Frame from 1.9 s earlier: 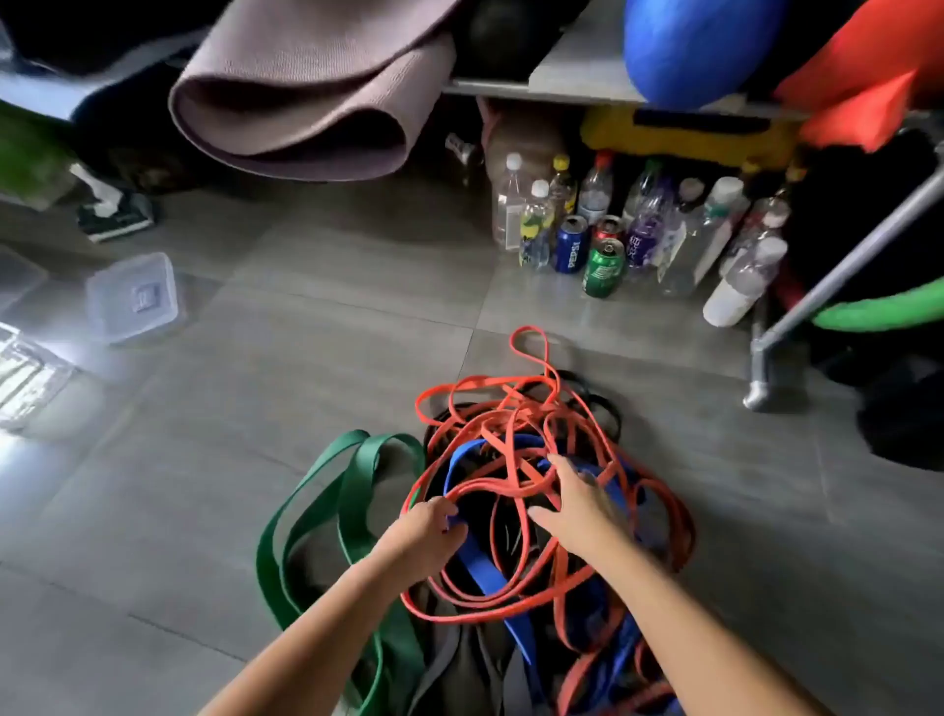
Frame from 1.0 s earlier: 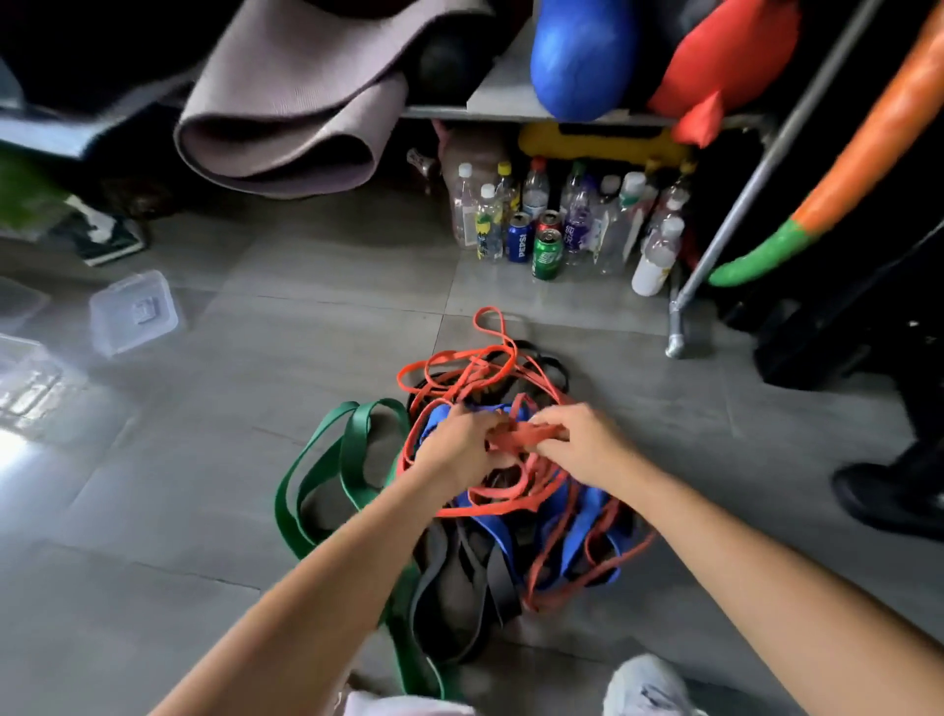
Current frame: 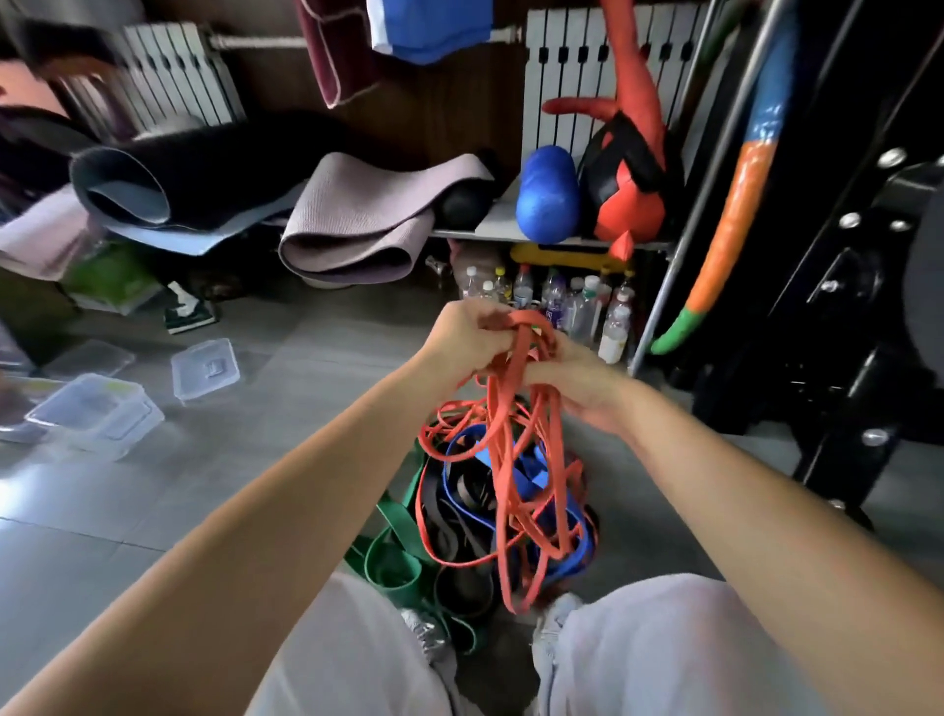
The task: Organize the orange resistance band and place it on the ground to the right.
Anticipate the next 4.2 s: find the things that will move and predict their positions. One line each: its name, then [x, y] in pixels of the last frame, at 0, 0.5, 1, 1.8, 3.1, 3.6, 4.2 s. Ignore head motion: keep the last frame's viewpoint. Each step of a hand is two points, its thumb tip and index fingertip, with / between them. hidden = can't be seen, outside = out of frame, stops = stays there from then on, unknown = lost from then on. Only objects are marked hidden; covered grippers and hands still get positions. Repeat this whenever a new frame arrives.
orange resistance bands: [513, 435] [514, 425] [527, 477] [571, 426] [571, 299] [650, 248] [676, 397]
left hand: [512, 343]/[520, 322] [525, 365]/[526, 354] [500, 488]/[498, 466] [537, 547]/[520, 487] [569, 317]/[542, 288] [616, 299]/[619, 294] [631, 414]/[624, 399]
right hand: [503, 379]/[488, 340] [503, 384]/[505, 352] [553, 480]/[542, 463] [576, 411]/[575, 407] [552, 288]/[555, 277] [660, 220]/[683, 185] [697, 378]/[705, 355]

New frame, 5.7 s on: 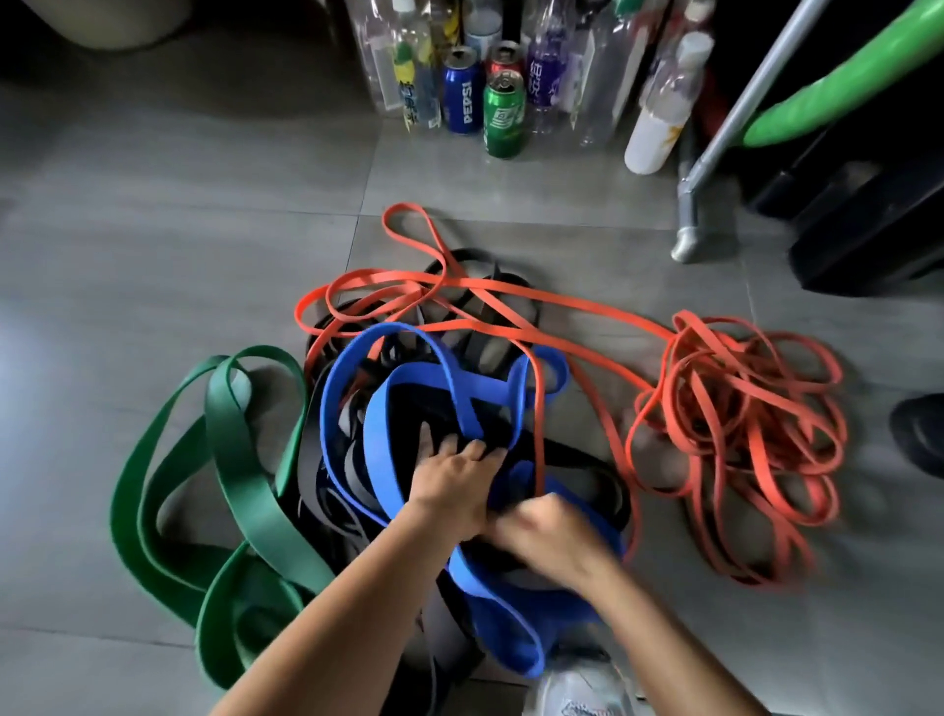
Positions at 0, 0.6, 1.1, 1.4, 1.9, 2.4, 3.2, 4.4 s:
orange resistance bands: [723, 413] [706, 391] [661, 369] [672, 376] [654, 377] [707, 394] [634, 343] [722, 382]
left hand: [491, 500]/[501, 434] [436, 493]/[417, 473] [447, 503]/[437, 485] [451, 501]/[439, 482] [460, 513]/[448, 461] [458, 521]/[434, 458] [461, 513]/[442, 444] [452, 546]/[423, 495]
right hand: [481, 530]/[507, 551] [560, 343]/[574, 347] [498, 367]/[506, 347] [499, 367]/[505, 339] [504, 348]/[512, 349] [797, 348]/[799, 371] [437, 348]/[441, 296] [678, 378]/[729, 344]

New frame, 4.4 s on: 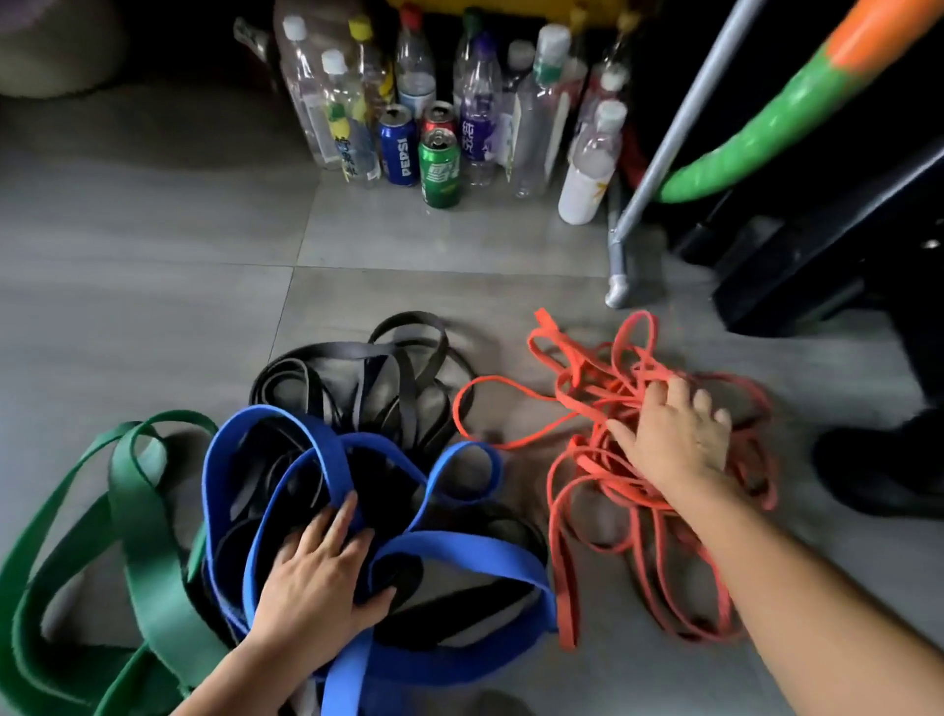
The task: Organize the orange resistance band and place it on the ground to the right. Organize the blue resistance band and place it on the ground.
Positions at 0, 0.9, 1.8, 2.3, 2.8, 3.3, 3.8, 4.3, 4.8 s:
orange resistance bands: [642, 443] [696, 462] [630, 453] stops
green resistance band: [111, 568] [111, 568] [116, 613] [74, 638] [66, 663] outside outside stops
left hand: [383, 627]/[355, 568] [393, 585]/[379, 513] [223, 649]/[186, 628] [113, 649]/[101, 640] [79, 676]/[48, 701] outside [92, 584]/[43, 536] [96, 595]/[92, 569] [276, 563]/[246, 557]
right hand: [613, 428]/[659, 391] [718, 478]/[703, 473] [276, 585]/[301, 531] [282, 593]/[293, 535] [288, 595]/[299, 537] [277, 596]/[281, 531] [294, 588]/[318, 513] [315, 595]/[320, 544] [416, 543]/[434, 507]

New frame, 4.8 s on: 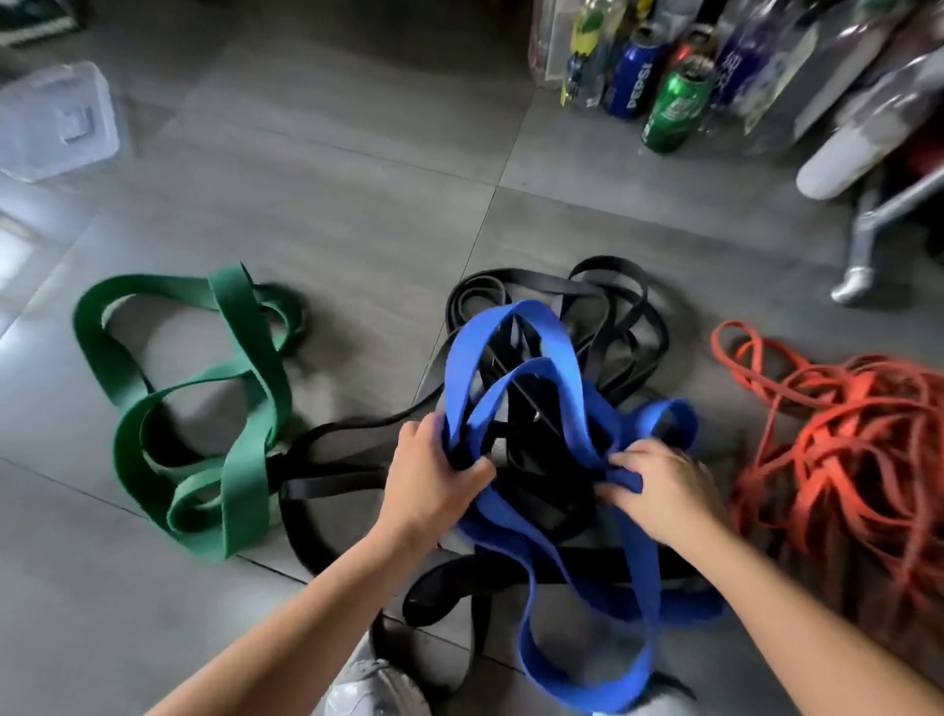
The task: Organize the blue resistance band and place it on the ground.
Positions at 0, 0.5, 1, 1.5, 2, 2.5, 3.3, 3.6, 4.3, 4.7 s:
blue resistance band: [561, 472] [590, 492] [644, 657] hidden hidden hidden outside [368, 240] [350, 284] [350, 284]
black resistance bands: [516, 443] [516, 443] [516, 443] [516, 443] [516, 443] [516, 443] [516, 443] [516, 443] [528, 467] [534, 485]
left hand: [488, 460]/[461, 446] [491, 449]/[483, 398] [303, 292]/[310, 106] unknown
right hand: [593, 482]/[609, 454] [679, 422]/[696, 431] unknown

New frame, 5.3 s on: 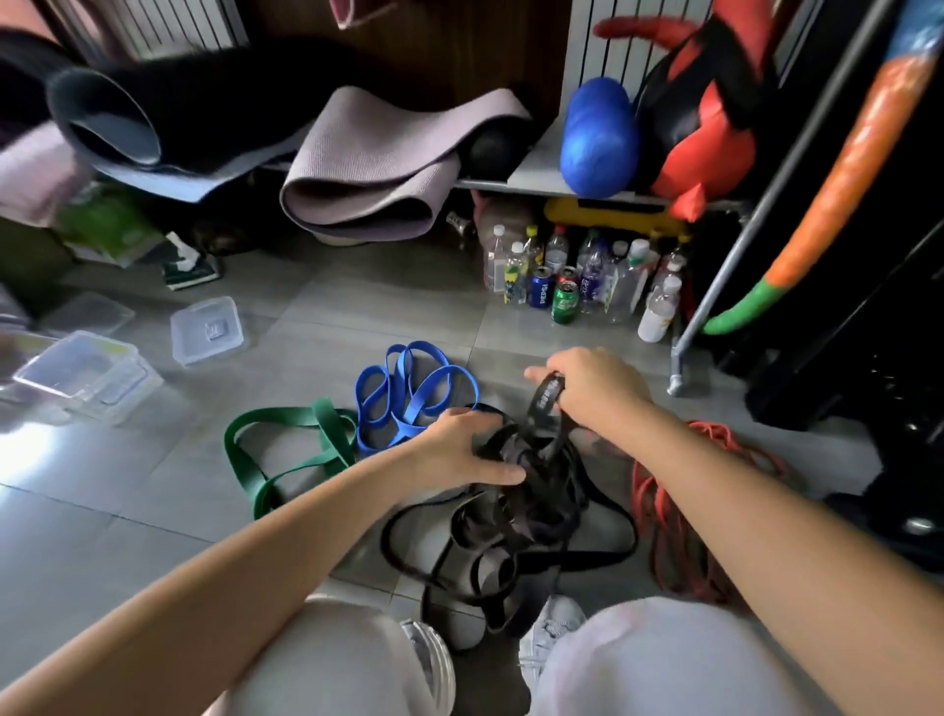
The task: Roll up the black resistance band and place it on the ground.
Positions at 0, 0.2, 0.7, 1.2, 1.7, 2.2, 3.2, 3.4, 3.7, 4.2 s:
black resistance bands: [516, 509] [517, 516] [517, 577] [539, 570] [560, 629] [521, 669] [533, 599] [521, 622] [472, 570] [439, 516]
left hand: [523, 468]/[515, 425] [554, 408]/[544, 410] [560, 238]/[552, 230] [451, 229]/[457, 222] [608, 466]/[625, 523] [572, 478]/[539, 550] [495, 445]/[538, 480] [577, 602]/[535, 462] [408, 500]/[407, 454] [357, 448]/[357, 433]
right hand: [550, 374]/[557, 390] [512, 313]/[552, 349] [491, 470]/[503, 451] [715, 58]/[722, 23] [576, 174]/[571, 177] outside/[475, 635] [637, 432]/[569, 355] [527, 488]/[461, 400] [564, 564]/[540, 509] [473, 609]/[441, 593]

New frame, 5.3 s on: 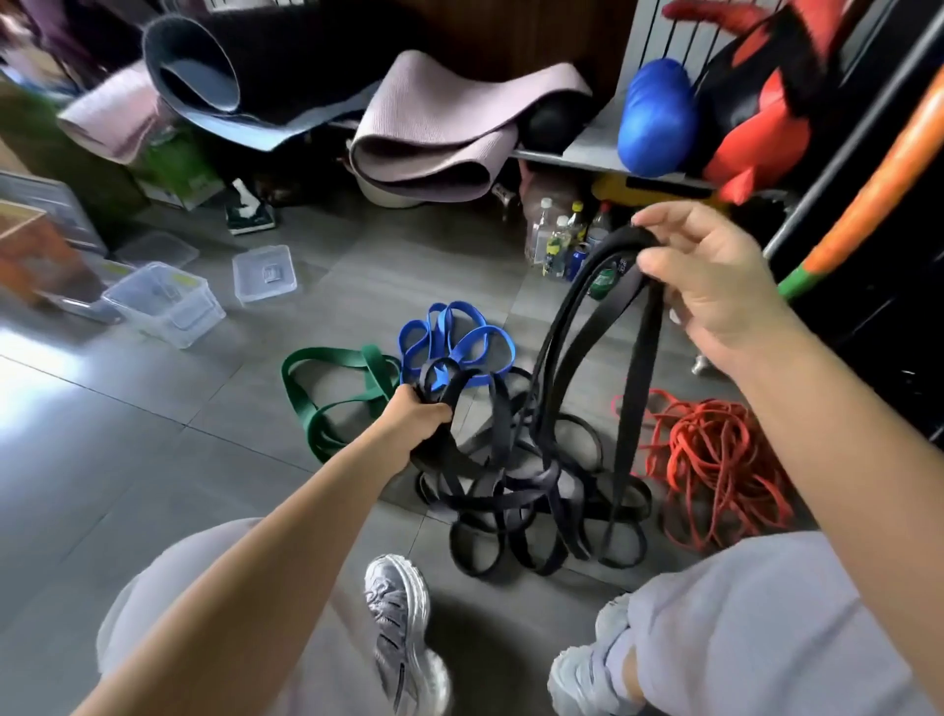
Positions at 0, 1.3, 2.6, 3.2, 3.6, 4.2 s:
black resistance bands: [534, 443] [542, 438] [582, 491] [631, 618] [654, 600] [634, 612]
left hand: [446, 415]/[448, 411] [420, 426]/[412, 436] [597, 458]/[582, 463] [694, 443]/[692, 434] [716, 352]/[712, 339] [619, 456]/[653, 434]
right hand: [630, 263]/[633, 220] [631, 194]/[647, 173] [640, 447]/[627, 420] [686, 479]/[701, 430] [749, 408]/[758, 409] [673, 486]/[659, 461]

